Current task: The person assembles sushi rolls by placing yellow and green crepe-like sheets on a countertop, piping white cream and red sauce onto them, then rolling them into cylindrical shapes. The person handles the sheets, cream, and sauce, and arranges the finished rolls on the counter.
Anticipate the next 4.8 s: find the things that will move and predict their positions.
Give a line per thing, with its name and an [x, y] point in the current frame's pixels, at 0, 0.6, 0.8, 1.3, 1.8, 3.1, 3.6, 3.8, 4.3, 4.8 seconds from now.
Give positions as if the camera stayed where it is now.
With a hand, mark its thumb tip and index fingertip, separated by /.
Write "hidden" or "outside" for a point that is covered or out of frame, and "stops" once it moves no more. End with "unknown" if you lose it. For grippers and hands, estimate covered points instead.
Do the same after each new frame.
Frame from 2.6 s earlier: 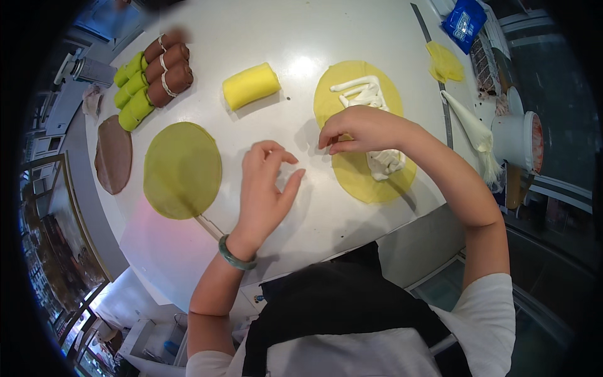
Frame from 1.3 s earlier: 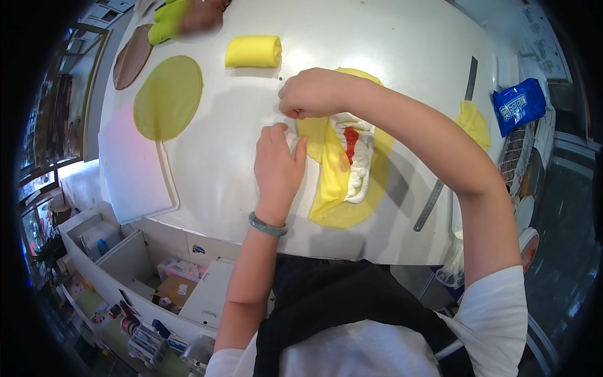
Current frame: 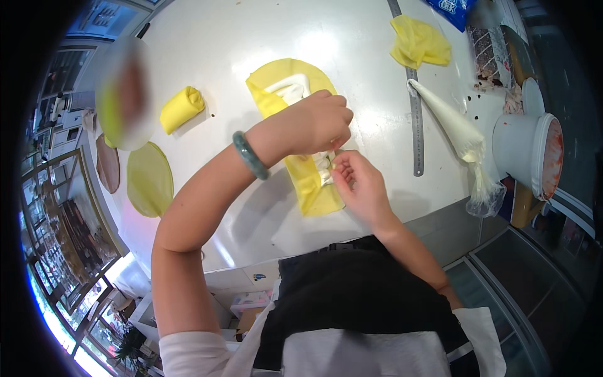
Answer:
yellow crepe with cream and red filling: [303, 141] [304, 136] [300, 134] [296, 135] [297, 139] [301, 147] [297, 134] [295, 133] [291, 126] [285, 116]
left hand: [334, 144]/[331, 145] [331, 85]/[330, 86] [304, 90]/[305, 89] [291, 115]/[258, 86] [305, 161]/[275, 118] [298, 213]/[305, 204] [293, 170]/[293, 166] [303, 189]/[306, 173] [289, 158]/[283, 147] [277, 132]/[264, 118]
right hand: [333, 172]/[340, 167] [336, 115]/[342, 110] [315, 121]/[320, 115] [290, 127]/[301, 75] [316, 168]/[321, 101] [350, 198]/[344, 194] [337, 159]/[336, 156] [338, 176]/[333, 166] [324, 142]/[321, 136] [314, 119]/[311, 101]

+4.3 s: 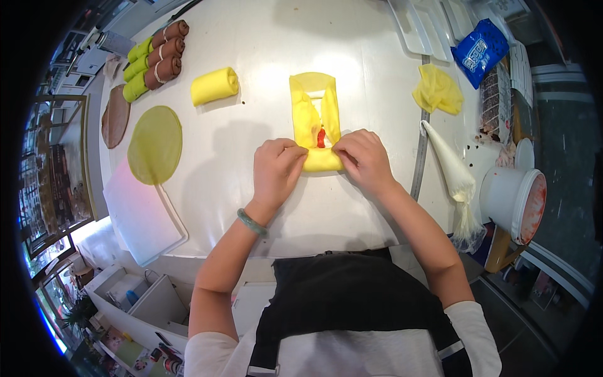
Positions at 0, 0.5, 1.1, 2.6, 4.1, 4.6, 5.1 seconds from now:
yellow crepe with cream and red filling: [318, 132] [316, 123] [319, 114] [228, 37] [213, 59] stops
left hand: [303, 162]/[301, 150] [300, 135]/[292, 119] [307, 129]/[301, 100] [220, 57]/[221, 24] [296, 173]/[299, 161] [413, 121]/[413, 101] [414, 105]/[403, 79]
right hand: [339, 156]/[338, 149] [336, 133]/[339, 116] [329, 131]/[330, 99] [246, 50]/[235, 20] [444, 107]/[446, 97] [444, 95]/[446, 93] [452, 60]/[450, 55]

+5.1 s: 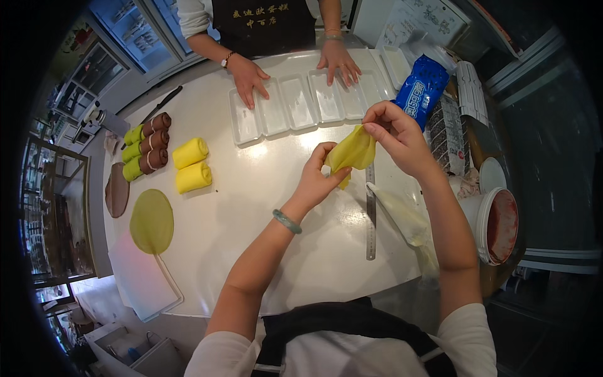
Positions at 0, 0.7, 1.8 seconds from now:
plain yellow crepe sheet: [351, 154] [237, 268] [220, 245]
left hand: [350, 173]/[340, 150] [223, 266]/[230, 262] [210, 222]/[204, 213]
right hand: [363, 127]/[362, 122] [269, 241]/[267, 240] [236, 219]/[243, 211]

